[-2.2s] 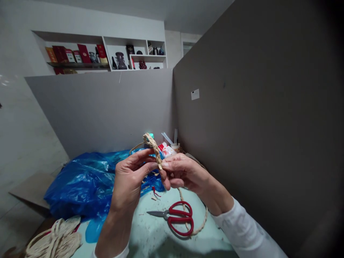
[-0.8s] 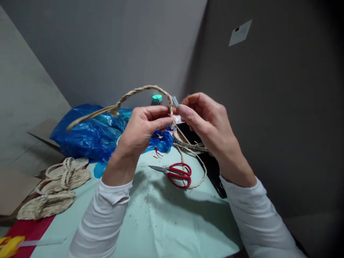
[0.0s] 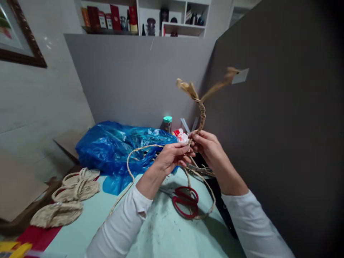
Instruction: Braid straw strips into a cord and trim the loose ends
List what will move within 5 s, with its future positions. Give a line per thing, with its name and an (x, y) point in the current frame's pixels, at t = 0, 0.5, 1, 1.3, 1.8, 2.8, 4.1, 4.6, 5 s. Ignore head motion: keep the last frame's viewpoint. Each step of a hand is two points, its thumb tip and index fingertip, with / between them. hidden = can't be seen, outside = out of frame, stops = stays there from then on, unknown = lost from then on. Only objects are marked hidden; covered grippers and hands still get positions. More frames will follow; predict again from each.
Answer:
braided straw cord: (198, 130) (200, 126) (199, 126) (196, 128) (195, 129) (191, 138) (209, 128) (219, 128) (221, 135)
left hand: (195, 146)/(195, 149) (198, 150)/(193, 154) (198, 143)/(193, 150) (197, 143)/(192, 148) (196, 143)/(193, 149) (193, 139)/(192, 149) (201, 142)/(210, 142) (212, 146)/(214, 146) (212, 151)/(212, 149)
right hand: (193, 134)/(195, 138) (194, 131)/(192, 135) (192, 136)/(191, 138) (190, 138)/(192, 139) (191, 136)/(190, 137) (196, 137)/(188, 129) (206, 131)/(199, 121) (213, 131)/(210, 120) (249, 121)/(215, 115)

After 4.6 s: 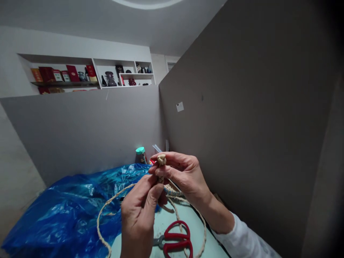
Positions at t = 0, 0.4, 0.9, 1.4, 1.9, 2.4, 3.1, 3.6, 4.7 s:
braided straw cord: (161, 163) (163, 170) (161, 172) (155, 163) (144, 178) (144, 175) (139, 183) (142, 165) (147, 172)
left hand: (161, 181)/(166, 178) (162, 186)/(165, 182) (160, 186)/(164, 187) (151, 175)/(146, 168) (130, 185)/(131, 179) (135, 183)/(144, 175) (126, 186)/(139, 170) (126, 174)/(128, 170) (141, 184)/(148, 172)
right hand: (154, 170)/(151, 160) (170, 157)/(152, 157) (165, 163)/(148, 164) (157, 163)/(148, 165) (160, 174)/(158, 173) (158, 175)/(148, 166) (147, 186)/(146, 198) (156, 173)/(151, 184) (150, 181)/(148, 193)

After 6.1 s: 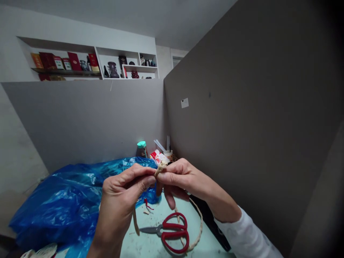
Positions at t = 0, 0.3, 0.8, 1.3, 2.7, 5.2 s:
braided straw cord: (160, 170) (160, 170) (161, 172) (162, 170) (115, 149) hidden
left hand: (156, 176)/(154, 173) (156, 175)/(155, 172) (160, 177)/(158, 177) (160, 174)/(159, 173) (117, 156)/(114, 152) unknown
right hand: (156, 176)/(162, 197) (159, 176)/(155, 169) (168, 168)/(158, 170) (165, 167)/(160, 168) (158, 189)/(148, 189) unknown

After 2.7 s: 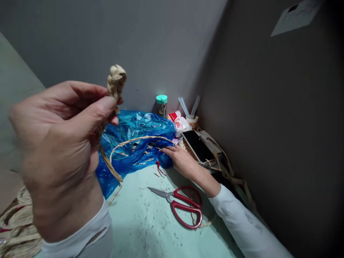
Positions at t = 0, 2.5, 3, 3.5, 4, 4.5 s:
braided straw cord: (115, 86) hidden hidden (130, 94) (146, 95) (191, 125)
loose straw strip: hidden hidden (202, 141) (209, 133) (210, 127) (189, 151)

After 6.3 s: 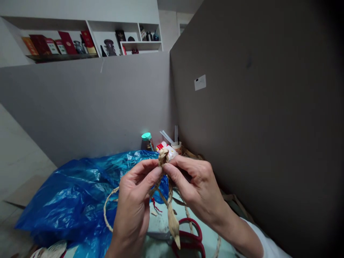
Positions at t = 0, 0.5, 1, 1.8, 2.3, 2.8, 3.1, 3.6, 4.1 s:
braided straw cord: (162, 158) (164, 159) (160, 159) (163, 164) (160, 161) (163, 163) (166, 164) (167, 164) (165, 159)
loose straw strip: (170, 197) (171, 203) (161, 197) (157, 198) (154, 194) hidden hidden hidden hidden
left hand: (162, 165)/(161, 161) (167, 170)/(166, 169) (163, 169)/(161, 167) (162, 170)/(162, 170) (158, 167)/(154, 153) (155, 171)/(155, 161) (153, 171)/(151, 163) (153, 171)/(160, 159) (152, 171)/(163, 156)
right hand: (167, 165)/(174, 183) (169, 166)/(183, 184) (168, 169)/(168, 180) (170, 172)/(170, 181) (166, 169)/(163, 178) (166, 169)/(160, 159) (165, 169)/(161, 166) (165, 169)/(164, 163) (163, 169)/(162, 155)

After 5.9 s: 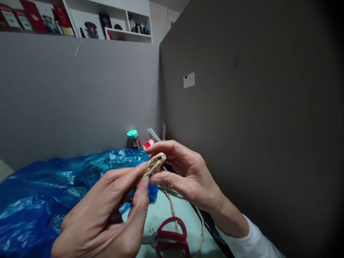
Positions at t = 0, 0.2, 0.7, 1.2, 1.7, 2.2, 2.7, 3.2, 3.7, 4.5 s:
braided straw cord: (155, 164) (156, 163) (153, 164) (150, 165) (151, 164) (155, 163) (157, 166) (159, 175) (158, 188) (146, 201)
left hand: (145, 184)/(147, 169) (146, 179)/(151, 165) (142, 180)/(147, 162) (138, 178)/(146, 162) (141, 178)/(149, 163) (142, 184)/(146, 164) (148, 182)/(154, 172) (148, 177)/(147, 173) (155, 202)/(147, 179) (141, 214)/(149, 211)
right hand: (153, 174)/(149, 157) (154, 167)/(152, 164) (153, 168)/(153, 167) (149, 171)/(147, 166) (146, 175)/(149, 167) (152, 169)/(154, 164) (152, 174)/(147, 162) (156, 177)/(154, 168) (154, 197)/(150, 185) (145, 205)/(142, 196)

